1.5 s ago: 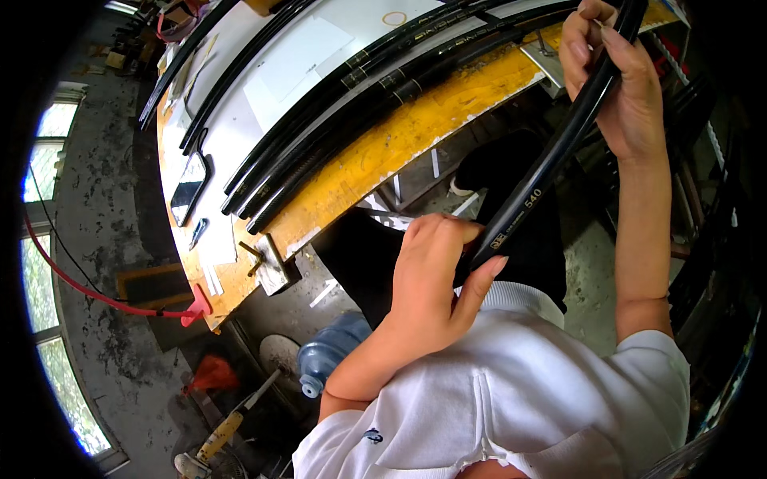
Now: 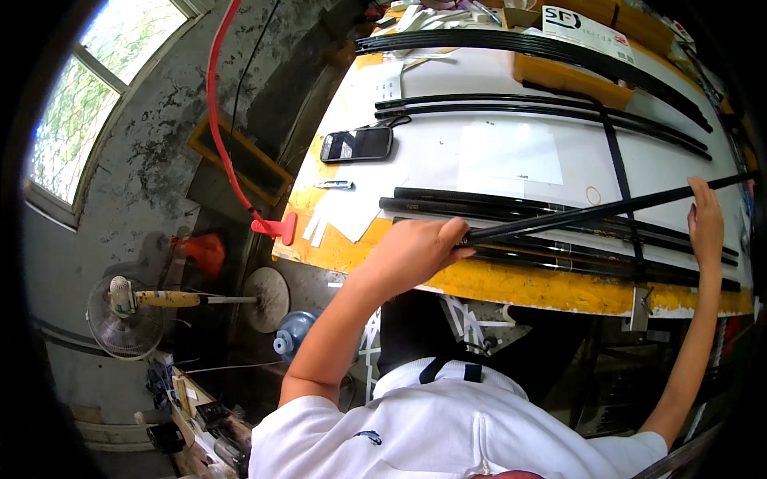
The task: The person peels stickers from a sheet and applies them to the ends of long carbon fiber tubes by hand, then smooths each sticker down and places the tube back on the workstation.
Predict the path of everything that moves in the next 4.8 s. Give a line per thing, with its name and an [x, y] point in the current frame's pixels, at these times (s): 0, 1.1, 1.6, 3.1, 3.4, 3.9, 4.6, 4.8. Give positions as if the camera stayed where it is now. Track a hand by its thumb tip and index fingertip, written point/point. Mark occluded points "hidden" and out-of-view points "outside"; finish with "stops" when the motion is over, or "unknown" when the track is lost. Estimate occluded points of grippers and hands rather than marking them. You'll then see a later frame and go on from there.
slim black carbon tube marked 540: [599, 211] [524, 150] [499, 192] [499, 207] [516, 165] [523, 117] [571, 134] [571, 134]
slim black carbon tube: [563, 113] [563, 113] [456, 104] [493, 117] [493, 117] [527, 110] [569, 121] [569, 121]
slim black carbon tube: [563, 101] [563, 101] [563, 101] [563, 101] [563, 101] [526, 102] [570, 115] [570, 115]
left hand: [468, 252]/[454, 236] [393, 256]/[403, 250] [462, 328]/[465, 318] [459, 325]/[466, 312] [449, 327]/[463, 314] [446, 325]/[460, 315] [428, 439]/[456, 410] outside/[436, 444]
right hand: [700, 206]/[692, 177] [612, 151]/[605, 139] [579, 120]/[570, 107] [587, 181]/[578, 154] [591, 167]/[586, 153] [587, 126]/[590, 119] [625, 223]/[629, 220] [627, 228]/[630, 221]

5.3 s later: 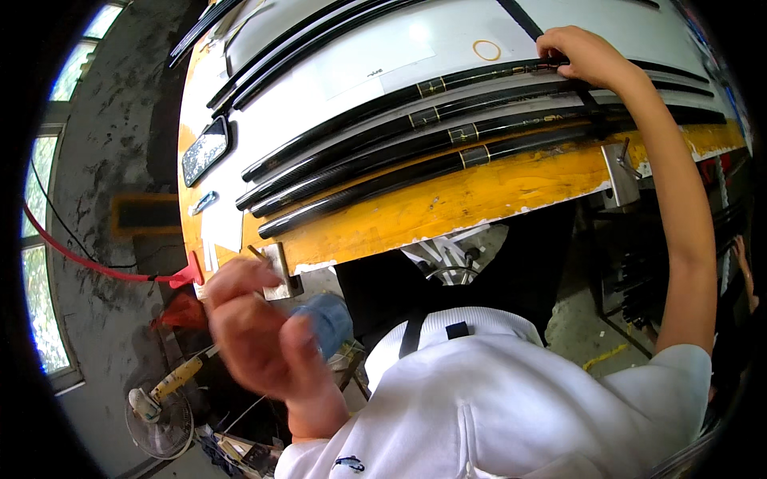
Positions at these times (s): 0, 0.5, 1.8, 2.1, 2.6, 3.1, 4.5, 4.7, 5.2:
thick black carbon tube with gold bands: [449, 81] [449, 85] [528, 46] stops
glossy white sticker sheet: [381, 48] [381, 48] [408, 59] [415, 54] [383, 43] [342, 108] [308, 148] [301, 157] [319, 149]
small clear sticker with gold lettering: [373, 73] [373, 73] hidden hidden hidden [384, 175] [415, 234] [417, 240] [429, 245]
left hand: [298, 325]/[274, 314] [320, 110]/[320, 102] [292, 88]/[306, 85] [296, 137]/[312, 124] [322, 173]/[340, 158] [320, 132]/[413, 89] [315, 213]/[438, 129] [318, 227]/[439, 134] [334, 202]/[435, 145]
right hand: [563, 68]/[550, 52] [571, 70]/[555, 57] [432, 45]/[401, 33] [428, 52]/[406, 38] [428, 41]/[426, 38] [482, 138]/[451, 102] [441, 217]/[461, 202] [438, 217]/[456, 203] [449, 238]/[463, 232]

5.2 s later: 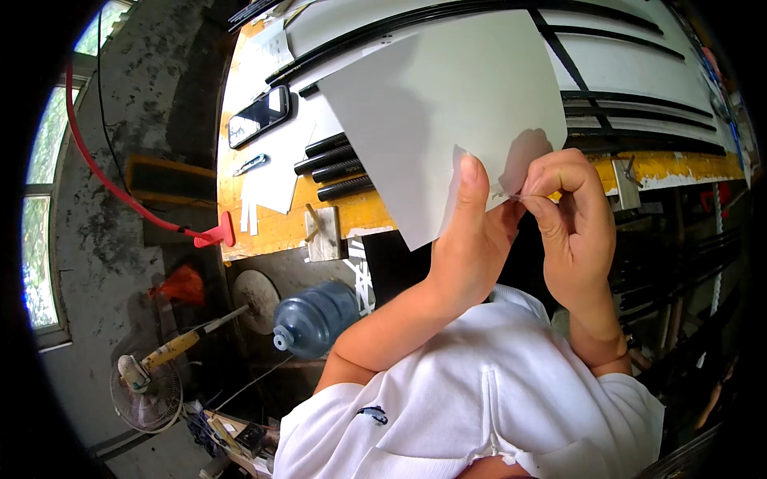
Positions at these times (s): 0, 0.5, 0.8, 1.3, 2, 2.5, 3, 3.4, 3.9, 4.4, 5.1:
thick black carbon tube with gold bands: [581, 95] [581, 95] [581, 95] [581, 95] [558, 77] [695, 122] [668, 184] [649, 223] [607, 222] [593, 227] [588, 235]
glossy white sticker sheet: [443, 117] [468, 76] outside outside hidden hidden hidden hidden hidden hidden hidden
small clear sticker with gold lettering: [513, 196] [571, 193] [594, 182] [617, 177] [618, 177] [632, 210] [651, 254] [631, 281] [638, 279] [601, 269] [596, 270]
left hand: [462, 153]/[517, 133] [452, 81]/[461, 83] outside outside [463, 111]/[454, 103] [533, 127]/[526, 117] [652, 252]/[634, 198] [627, 285]/[622, 237] [616, 269]/[607, 232] [598, 283]/[599, 214] [588, 275]/[606, 227]
right hand: [527, 192]/[539, 187] [578, 193]/[592, 178] [604, 185]/[613, 178] [624, 182]/[632, 173] [625, 203]/[635, 185] [644, 224]/[657, 207] [653, 263]/[674, 246] [631, 289]/[639, 278] [652, 285]/[647, 283] [620, 285]/[623, 281] [618, 287]/[616, 282]

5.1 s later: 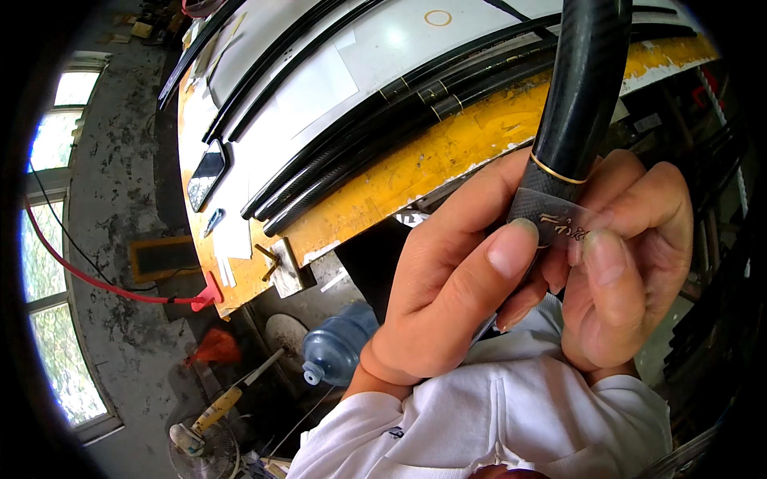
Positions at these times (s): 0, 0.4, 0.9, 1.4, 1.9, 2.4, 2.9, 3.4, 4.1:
thick black carbon tube with gold bands: [558, 170] [560, 175] [562, 179] [565, 182] [529, 167] [505, 166] [526, 174] [535, 183] [540, 180]
small clear sticker with gold lettering: [557, 223] [559, 227] [563, 229] [564, 248] [560, 242] [575, 229] [594, 238] [547, 231] [545, 224]
left hand: [528, 242]/[564, 145] [528, 236]/[564, 145] [533, 245]/[568, 149] [522, 250]/[570, 159] [498, 251]/[527, 140] [559, 236]/[497, 130] [562, 258]/[508, 135] [503, 261]/[533, 148] [515, 234]/[531, 150]
right hand: [608, 242]/[606, 233] [611, 251]/[609, 233] [615, 256]/[615, 238] [615, 274]/[615, 248] [602, 264]/[612, 247] [601, 223]/[597, 192] [626, 244]/[642, 229] [584, 247]/[620, 227] [586, 238]/[615, 219]

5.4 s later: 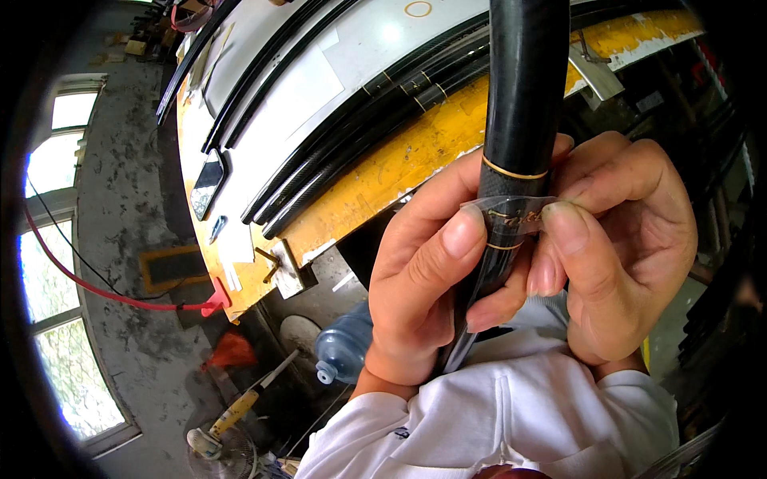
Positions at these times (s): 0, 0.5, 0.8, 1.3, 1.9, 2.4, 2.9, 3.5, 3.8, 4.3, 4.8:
thick black carbon tube with gold bands: [514, 180] [514, 182] [522, 183] [529, 188] [525, 190] [520, 184] [547, 184] [547, 180] [552, 170] [561, 196] [570, 189]
small clear sticker with gold lettering: [512, 216] [506, 214] [522, 221] [528, 224] [520, 218] [516, 201] [541, 201] [543, 201] [548, 205] [555, 212] [563, 206]
left hand: [432, 225]/[530, 156] [425, 223]/[517, 158] [431, 218]/[514, 160] [444, 217]/[515, 161] [443, 207]/[505, 160] [459, 192]/[521, 166] [541, 278]/[517, 196] [541, 264]/[517, 196] [541, 266]/[529, 201] [517, 277]/[562, 204] [566, 260]/[551, 194]
right hand: [565, 210]/[582, 201] [569, 210]/[582, 205] [582, 231]/[600, 215] [588, 230]/[599, 216] [573, 214]/[581, 209] [580, 193]/[558, 137] [528, 213]/[519, 120] [511, 203]/[515, 110] [516, 173]/[523, 82] [561, 91]/[542, 63] [571, 28]/[558, 16]

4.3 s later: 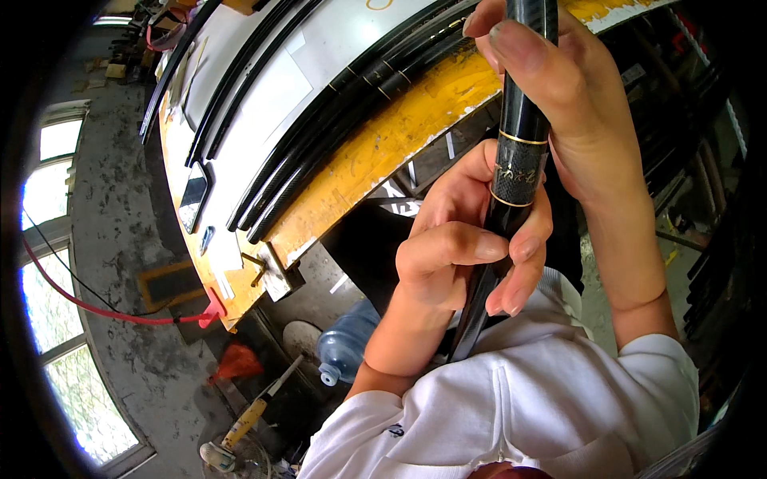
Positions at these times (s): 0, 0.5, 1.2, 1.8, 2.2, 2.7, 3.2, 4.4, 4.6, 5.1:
thick black carbon tube with gold bands: [521, 156] [531, 147] [553, 155] [577, 158] [685, 44] [677, 55] hidden [486, 71] stops
small clear sticker with gold lettering: [518, 174] [526, 167] [541, 173] [565, 178] [685, 48] [677, 64] hidden hidden hidden hidden
left hand: [489, 249]/[529, 168] [538, 226]/[517, 159] [538, 237]/[514, 197] [550, 220]/[557, 205] [540, 280]/[548, 219] [539, 275]/[547, 226] [506, 225]/[500, 193] [382, 162]/[360, 142] [386, 157]/[360, 140] [396, 156]/[369, 139]
right hand: [497, 43]/[485, 25] outside [618, 11]/[566, 9] [596, 31]/[587, 36] unknown

